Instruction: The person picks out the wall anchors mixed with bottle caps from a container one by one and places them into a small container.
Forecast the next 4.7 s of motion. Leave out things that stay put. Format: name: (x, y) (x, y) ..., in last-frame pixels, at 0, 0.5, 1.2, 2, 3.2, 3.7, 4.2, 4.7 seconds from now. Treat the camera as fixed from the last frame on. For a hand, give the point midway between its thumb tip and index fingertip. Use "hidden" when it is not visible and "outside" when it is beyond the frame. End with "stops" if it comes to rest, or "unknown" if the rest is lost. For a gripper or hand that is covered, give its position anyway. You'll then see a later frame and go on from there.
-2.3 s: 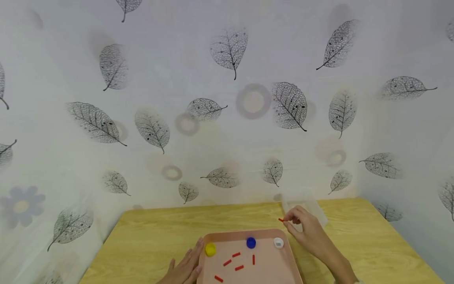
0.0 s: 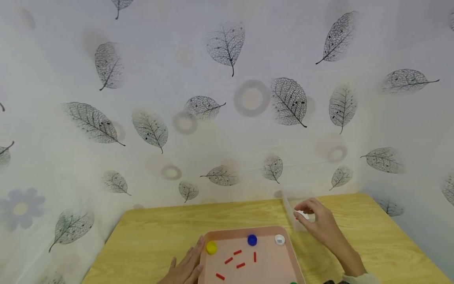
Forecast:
red wall anchor: (255, 257) (255, 257) (255, 257) (255, 256) (255, 252) (261, 240) (272, 226) (288, 214)
left hand: (204, 250) (204, 251) (204, 252) (205, 262) (204, 252) stops
right hand: (295, 213) (278, 221) (256, 244) (255, 257) (257, 255) (261, 243) (274, 229) (289, 216)

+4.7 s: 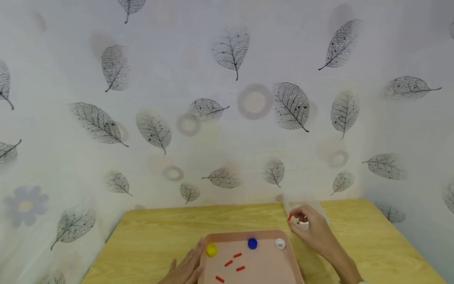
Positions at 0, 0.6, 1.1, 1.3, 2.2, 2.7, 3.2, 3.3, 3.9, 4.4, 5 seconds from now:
red wall anchor: (289, 218) (306, 211) (308, 212) (308, 213) hidden hidden (310, 218) stops
right hand: (290, 220) (306, 214) (309, 214) (308, 215) (307, 216) (305, 211) (295, 214) (290, 216) (265, 232) (246, 250) (242, 270)

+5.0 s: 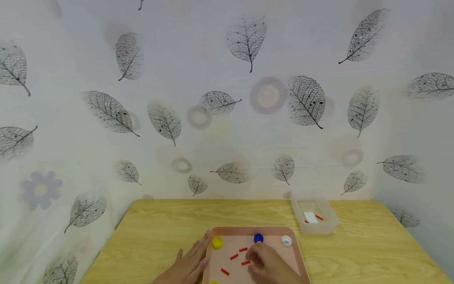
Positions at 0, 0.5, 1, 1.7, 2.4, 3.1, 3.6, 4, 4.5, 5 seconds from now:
red wall anchor: (245, 263) (246, 266) (246, 266) (255, 251) (262, 237) (283, 222) (297, 213) (305, 213) (312, 214) (313, 213)
left hand: (210, 247) (208, 279) (208, 282) (206, 283) (211, 262) (210, 267) (211, 247) stops

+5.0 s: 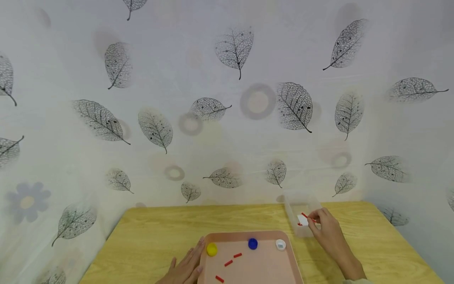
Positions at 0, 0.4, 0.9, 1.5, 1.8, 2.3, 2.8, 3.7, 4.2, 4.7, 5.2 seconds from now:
red wall anchor: (219, 279) (219, 279) (219, 279) (219, 279) (219, 279) (219, 279) (219, 279) (218, 279) (219, 278) (225, 266) (241, 248)
right hand: (309, 221) (309, 220) (303, 216) (282, 222) (270, 229) (249, 246) (229, 263) outside (221, 283) (228, 272) (244, 252)

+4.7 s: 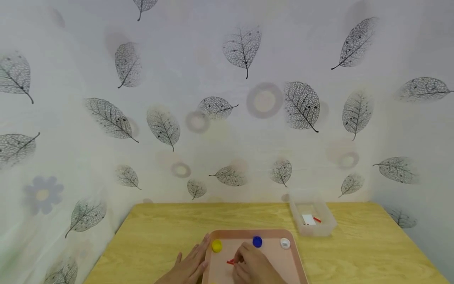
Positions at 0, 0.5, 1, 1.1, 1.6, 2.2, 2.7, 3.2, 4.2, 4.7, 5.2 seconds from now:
red wall anchor: (231, 263) (246, 246) (263, 230) (267, 227) (282, 218) (300, 211) (309, 210) (308, 215) hidden hidden hidden
right hand: (233, 268) (249, 250) (267, 235) (271, 232) (287, 224) (304, 216) (313, 215) (313, 219) (311, 217) (304, 215) (287, 220)

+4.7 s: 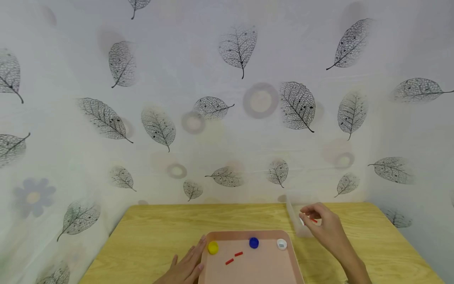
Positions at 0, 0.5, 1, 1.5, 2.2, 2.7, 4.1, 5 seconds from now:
red wall anchor: (229, 261) (229, 261) (229, 261) (229, 261) (229, 263) (228, 265) (240, 240) (257, 223)
right hand: (301, 215) (283, 220) (261, 234) (240, 248) (229, 266) (229, 269) (242, 244) (261, 228)

